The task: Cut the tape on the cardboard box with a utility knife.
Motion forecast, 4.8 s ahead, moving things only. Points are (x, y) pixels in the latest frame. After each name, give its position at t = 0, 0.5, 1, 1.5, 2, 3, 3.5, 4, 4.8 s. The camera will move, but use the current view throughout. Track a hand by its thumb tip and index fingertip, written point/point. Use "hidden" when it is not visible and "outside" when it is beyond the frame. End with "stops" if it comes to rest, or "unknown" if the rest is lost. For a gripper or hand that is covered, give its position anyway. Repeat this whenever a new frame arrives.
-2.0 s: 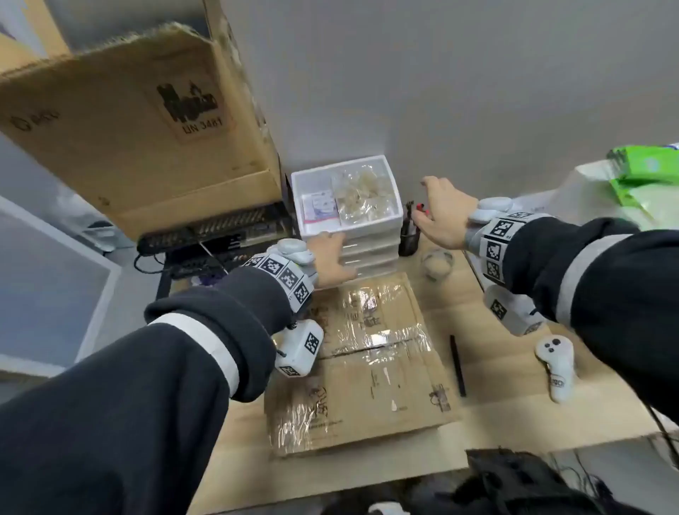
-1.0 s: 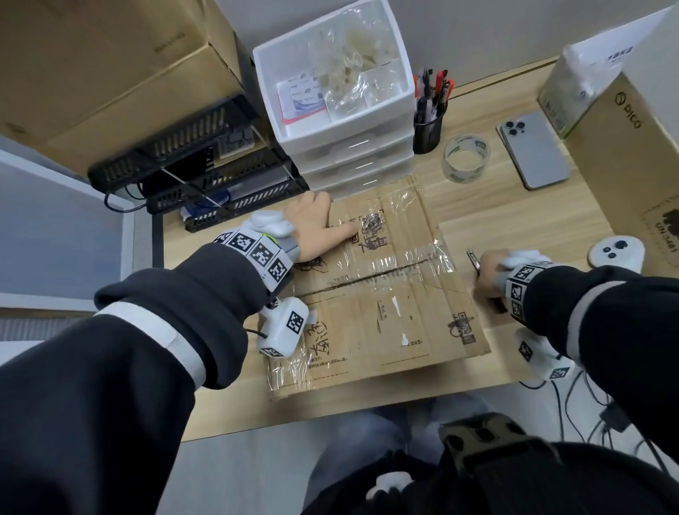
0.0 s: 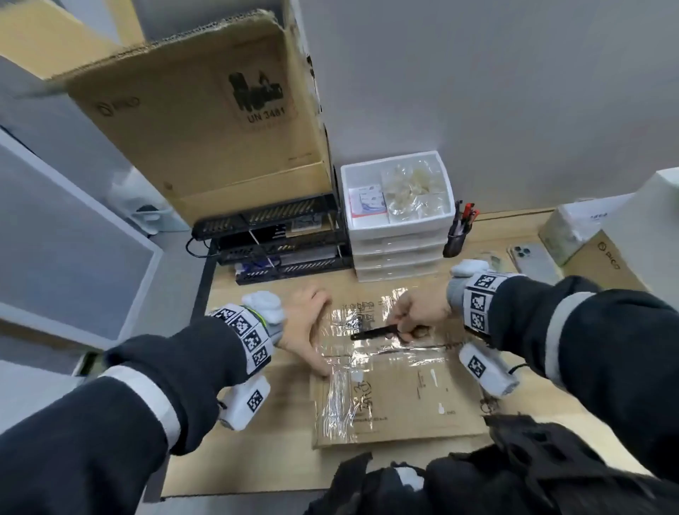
slim black utility knife: (384, 331) (372, 335) (369, 338) (338, 348) (335, 350) (383, 351) (395, 352) (417, 349) (412, 341)
left hand: (332, 371)/(326, 301) (335, 383)/(329, 291) (336, 383)/(330, 292) (321, 390)/(330, 295) (323, 388)/(331, 295) (344, 381)/(330, 291) stops
right hand: (407, 333)/(405, 341) (394, 335)/(391, 344) (391, 333)/(393, 346) (358, 344)/(357, 352) (361, 343)/(365, 350) (405, 346)/(405, 346) (423, 344)/(410, 340) (440, 340)/(434, 344) (416, 336)/(415, 335)

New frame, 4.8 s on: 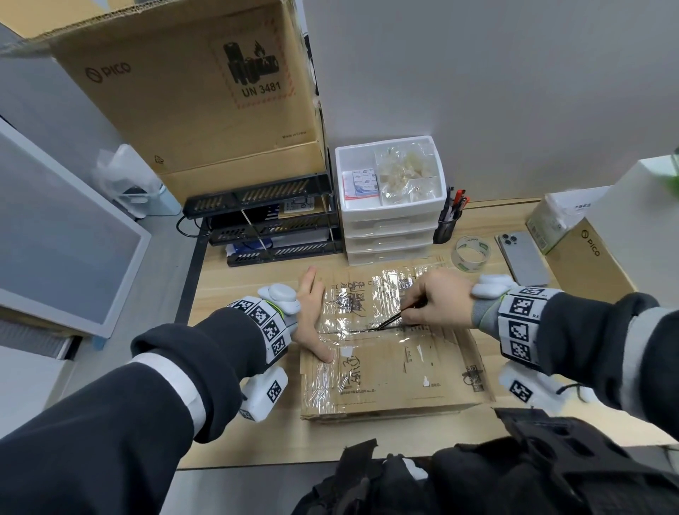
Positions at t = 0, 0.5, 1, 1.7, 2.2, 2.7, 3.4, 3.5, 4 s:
slim black utility knife: (399, 315) (395, 306) (405, 306) (436, 303) (455, 300) (473, 303) (490, 300) (492, 299) (530, 291)
left hand: (334, 358)/(319, 271) (333, 359)/(319, 272) (372, 366)/(355, 280) (373, 368)/(358, 285) (399, 358)/(380, 290) (413, 360)/(396, 292) (412, 359)/(396, 286) stops
right hand: (404, 315)/(402, 314) (384, 308)/(389, 311) (401, 310)/(399, 317) (430, 307)/(428, 310) (449, 304)/(446, 308) (467, 309)/(467, 315) (483, 301)/(483, 309) (485, 301)/(485, 309) (521, 289)/(520, 292)

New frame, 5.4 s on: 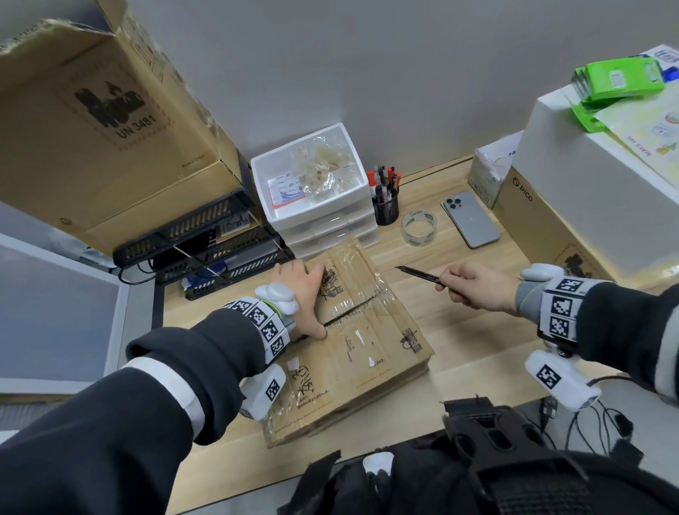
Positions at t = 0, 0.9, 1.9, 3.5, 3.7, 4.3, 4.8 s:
taped brown cardboard box: (334, 338) (335, 338) (335, 337) (353, 339) (354, 341) (350, 339) (328, 340)
slim black utility knife: (428, 277) (410, 283) (433, 307) (410, 238) (420, 279) (444, 323) (446, 246)
left hand: (328, 336)/(319, 275) (325, 331)/(315, 272) (326, 332)/(314, 272) (314, 317)/(286, 281) (313, 303)/(286, 281) (303, 296)/(278, 293) (278, 358)/(250, 348)
right hand: (442, 275)/(439, 292) (424, 281)/(423, 298) (448, 305)/(447, 321) (377, 293)/(409, 281) (387, 313)/(429, 326) (388, 331)/(419, 339) (397, 285)/(408, 286)

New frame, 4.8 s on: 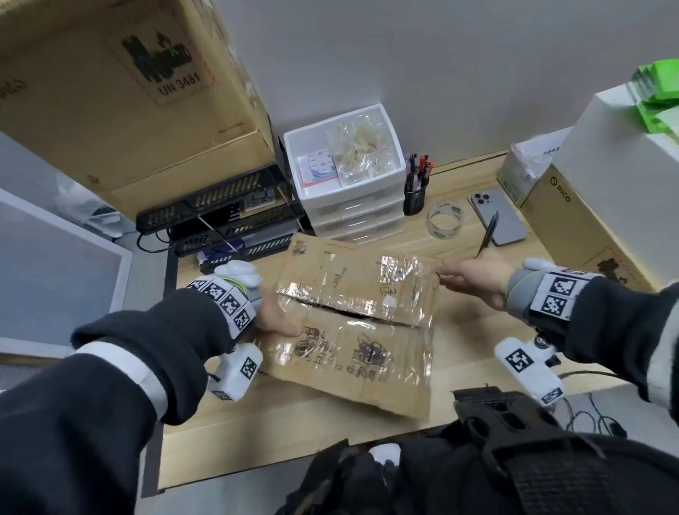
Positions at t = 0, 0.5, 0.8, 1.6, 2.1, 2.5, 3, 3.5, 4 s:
slim black utility knife: (487, 238) (451, 241) (449, 279) (442, 284) (451, 304) (452, 307) (458, 316) (468, 297) (442, 272)
left hand: (306, 337)/(273, 325) (348, 336)/(325, 325) (351, 321)/(350, 261) (351, 316)/(344, 257) (352, 314)/(343, 258) (352, 317)/(345, 257) stops
right hand: (432, 274)/(440, 276) (436, 251)/(433, 268) (456, 284)/(466, 300) (450, 289)/(470, 303) (458, 309)/(484, 321) (459, 313)/(484, 327) (467, 321)/(495, 332) (479, 302)/(494, 323) (447, 280)/(448, 286)

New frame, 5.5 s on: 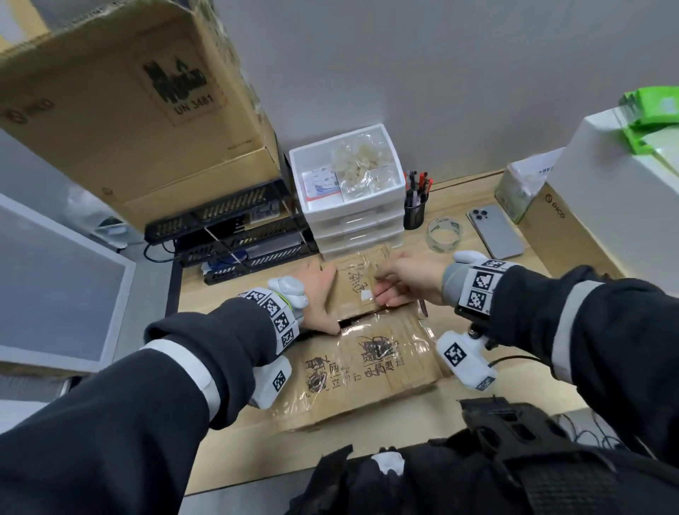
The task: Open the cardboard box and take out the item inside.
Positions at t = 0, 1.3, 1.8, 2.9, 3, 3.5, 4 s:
taped brown cardboard box: (355, 340) (343, 339) (340, 331) (367, 332) (368, 333) (392, 334) (395, 338)
left hand: (340, 335)/(327, 285) (286, 297)/(282, 278) (237, 281)/(224, 289) (286, 311)/(279, 320) (284, 313)/(277, 322) (321, 358)/(293, 357) (318, 363)/(304, 360)
right hand: (373, 273)/(374, 282) (361, 350)/(352, 329) (384, 340)/(370, 318) (441, 320)/(476, 307) (432, 325)/(461, 320) (445, 282)/(454, 286) (439, 278)/(463, 283)

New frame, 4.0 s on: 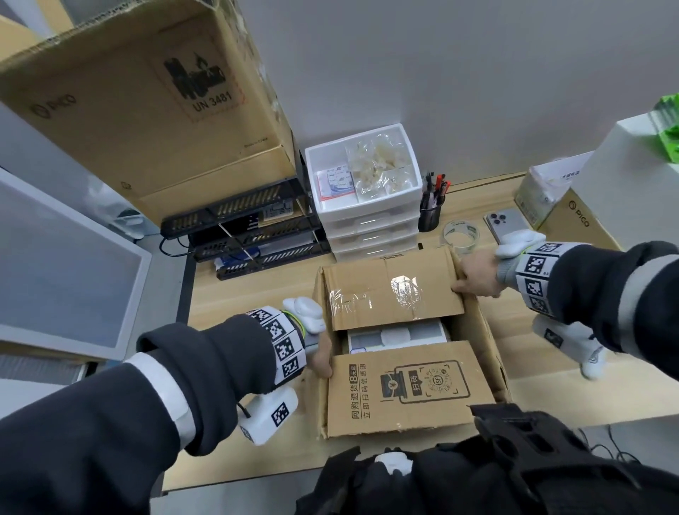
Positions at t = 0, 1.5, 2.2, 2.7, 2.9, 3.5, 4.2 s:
taped brown cardboard box: (405, 343) (408, 388) (403, 361) (406, 352) (405, 347) (412, 351) (418, 357)
left hand: (327, 364)/(313, 361) (376, 484)/(377, 412) (385, 455)/(365, 426) (371, 301)/(359, 269) (342, 283)/(335, 258) (343, 302)/(339, 262) (329, 288)/(343, 279)
right hand: (453, 283)/(479, 290) (407, 309)/(422, 318) (418, 342)/(423, 333) (424, 264)/(413, 228) (432, 256)/(428, 234) (454, 273)/(430, 257) (461, 266)/(454, 266)

